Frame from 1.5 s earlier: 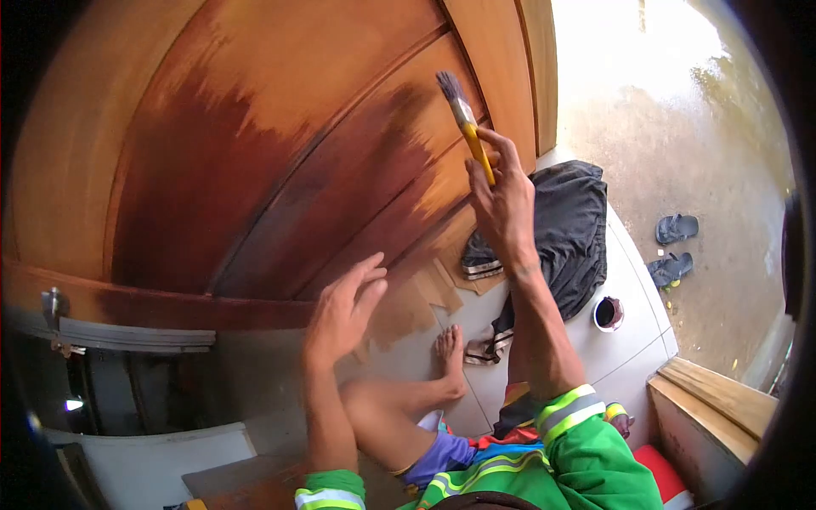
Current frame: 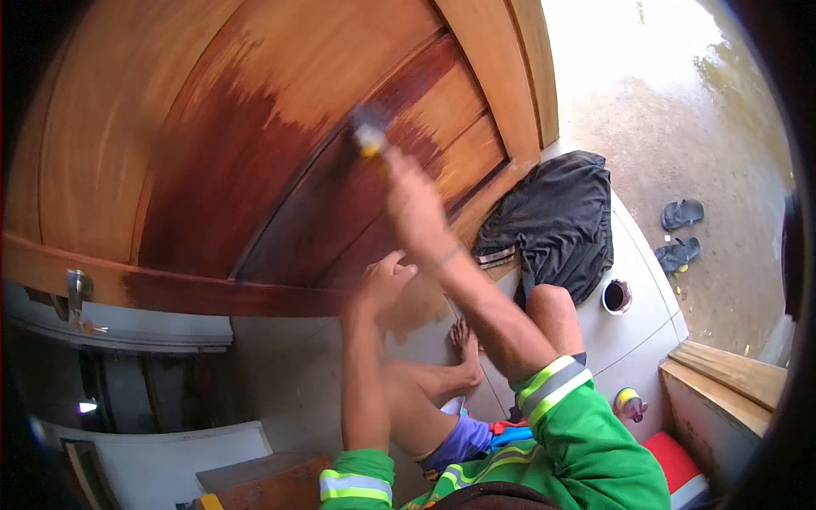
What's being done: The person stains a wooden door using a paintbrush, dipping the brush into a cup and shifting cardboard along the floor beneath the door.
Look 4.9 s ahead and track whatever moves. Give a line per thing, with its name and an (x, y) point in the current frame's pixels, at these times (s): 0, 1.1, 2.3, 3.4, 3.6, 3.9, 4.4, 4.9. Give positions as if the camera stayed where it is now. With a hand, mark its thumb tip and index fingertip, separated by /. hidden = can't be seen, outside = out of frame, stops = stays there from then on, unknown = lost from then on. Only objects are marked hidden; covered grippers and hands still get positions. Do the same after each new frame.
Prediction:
yellow-handled paintbrush: (375, 147) (459, 68) (454, 158) (471, 156) (442, 129) (435, 121) (343, 203) (478, 129)
right hand: (399, 181)/(390, 156) (468, 104)/(475, 79) (458, 182)/(462, 163) (485, 187)/(472, 154) (454, 168)/(444, 134) (456, 147)/(447, 128) (373, 219)/(358, 194) (489, 151)/(485, 129)

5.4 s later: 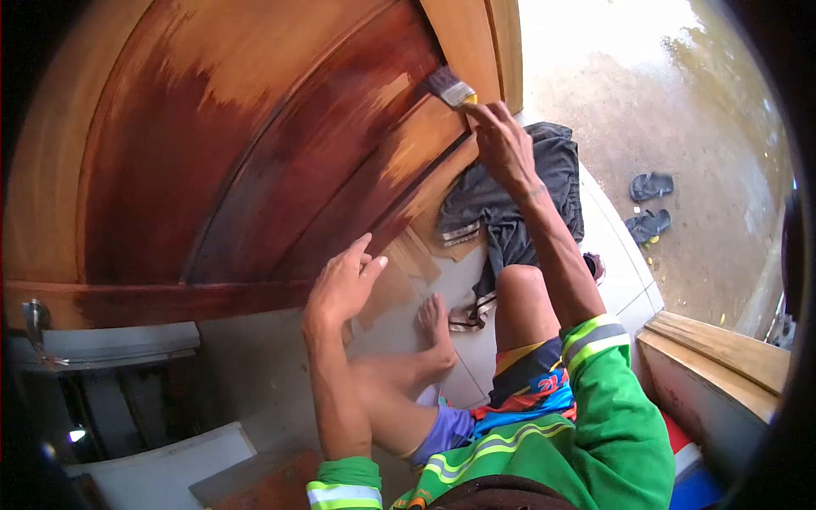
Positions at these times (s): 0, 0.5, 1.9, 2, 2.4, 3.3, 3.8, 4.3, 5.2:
yellow-handled paintbrush: (467, 101) (430, 103) (455, 79) (423, 100) (369, 122) (393, 161) (459, 112) (438, 120) (458, 106)
right hand: (480, 123)/(462, 104) (435, 130)/(435, 111) (458, 102)/(458, 85) (415, 130)/(417, 108) (376, 159)/(372, 133) (412, 176)/(407, 159) (461, 134)/(467, 119) (445, 139)/(449, 123) (454, 130)/(446, 115)

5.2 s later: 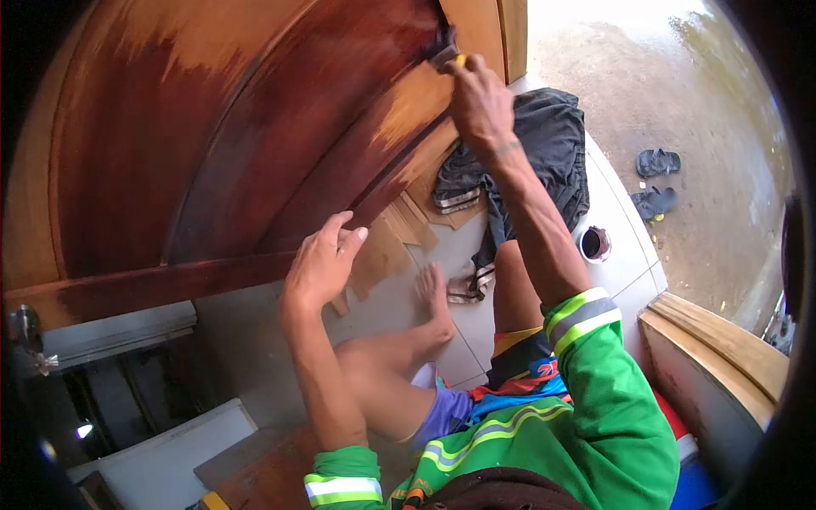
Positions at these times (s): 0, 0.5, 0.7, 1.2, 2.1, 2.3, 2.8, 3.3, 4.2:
yellow-handled paintbrush: (458, 62) (465, 51) (452, 62) (469, 73) outside (431, 2) (474, 122) (471, 115) (573, 174)
left hand: (362, 230)/(345, 216) (375, 225)/(358, 208) (374, 227)/(357, 210) (374, 222)/(358, 206) (379, 227)/(361, 208) (378, 229)/(360, 210) (379, 264)/(359, 231) (394, 273)/(374, 233) (394, 243)/(392, 215)
right hand: (453, 89)/(444, 72) (472, 65)/(451, 52) (447, 88)/(430, 69) (468, 88)/(469, 69) outside (433, 31)/(443, 12) (475, 127)/(482, 119) (471, 121)/(479, 112) (580, 187)/(582, 181)

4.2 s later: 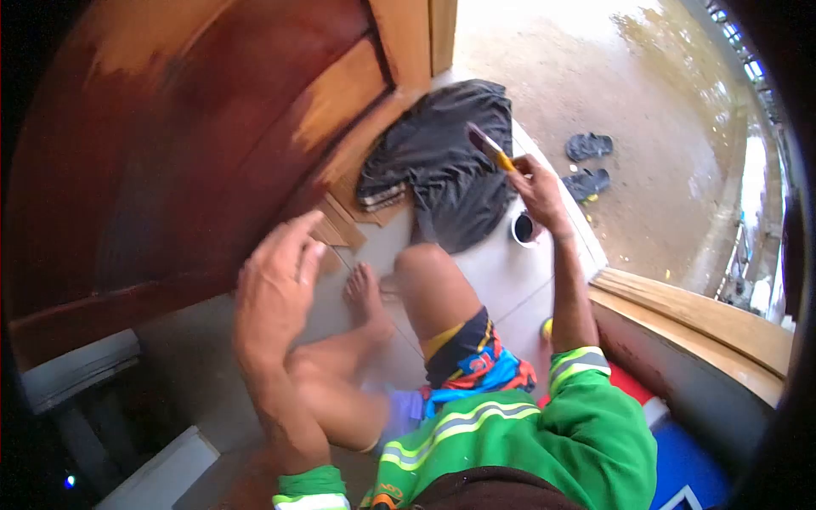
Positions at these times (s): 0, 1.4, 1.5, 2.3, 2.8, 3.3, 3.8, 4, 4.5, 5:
yellow-handled paintbrush: (502, 159) (553, 245) (553, 247) (423, 139) (348, 131) (375, 119) (343, 155) (401, 95) (332, 155) (392, 104)
left hand: (318, 244)/(314, 214) (330, 198)/(326, 199) (319, 190)/(316, 196) (266, 210)/(276, 217) (256, 237)/(263, 231) (269, 249)/(269, 234) (285, 267)/(278, 248) (284, 267)/(277, 246) (301, 262)/(289, 242) (301, 276)/(288, 251)
right hand: (511, 172)/(512, 167) (563, 260)/(562, 251) (562, 259)/(560, 251) (432, 161)/(433, 142) (362, 144)/(361, 120) (382, 142)/(385, 120) (362, 166)/(354, 151) (412, 109)/(408, 93) (353, 164)/(349, 142) (396, 123)/(396, 108)

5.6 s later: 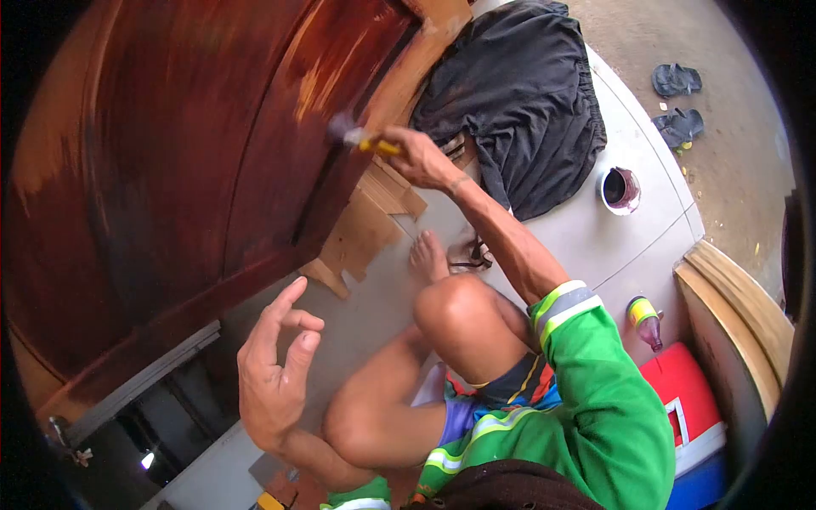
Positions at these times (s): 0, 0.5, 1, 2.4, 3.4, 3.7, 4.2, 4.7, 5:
yellow-handled paintbrush: (365, 142) (430, 51) (399, 33) (406, 46) (322, 138) (389, 41) (357, 51) (321, 78) outside
left hand: (313, 330)/(297, 283) (304, 330)/(289, 285) (301, 335)/(285, 291) (302, 337)/(285, 291) (300, 327)/(285, 282) (297, 326)/(282, 282) (300, 315)/(290, 273) (298, 300)/(288, 260) (305, 291)/(296, 252)
right hand: (389, 151)/(380, 133) (433, 75)/(432, 56) (399, 50)/(411, 33) (405, 79)/(407, 59) (351, 145)/(339, 120) (390, 74)/(393, 54) (377, 65)/(372, 46) (346, 86)/(338, 65) (394, 6)/outside

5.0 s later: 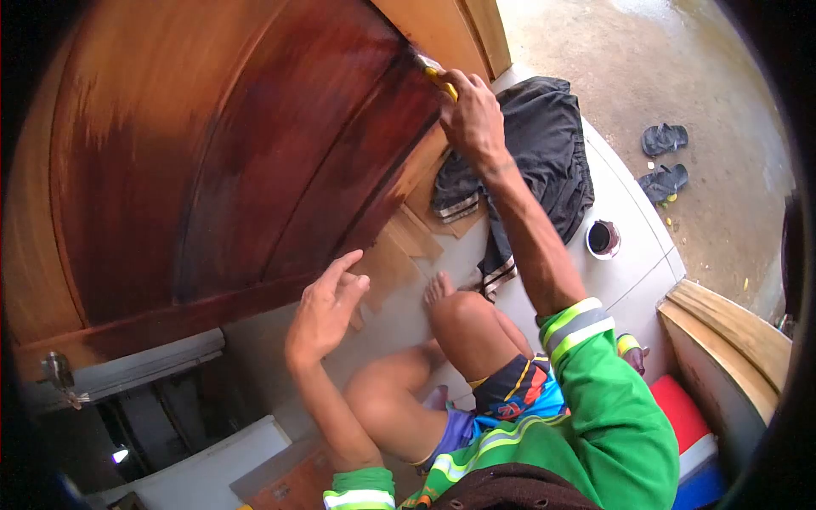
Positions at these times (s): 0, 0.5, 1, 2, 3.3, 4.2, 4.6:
yellow-handled paintbrush: (435, 74) (391, 113) (387, 145) (350, 211) (484, 127) (628, 227) (601, 227)
left hand: (364, 280)/(356, 256) (358, 282)/(352, 260) (358, 283)/(351, 260) (319, 269)/(331, 256) (303, 285)/(315, 284) (319, 256)/(325, 255) (332, 259)/(333, 260)
right hand: (443, 95)/(442, 77) (414, 129)/(395, 116) (410, 157)/(406, 136) (373, 227)/(366, 200) (482, 145)/(485, 130) (641, 234)/(642, 228) (602, 231)/(610, 235)

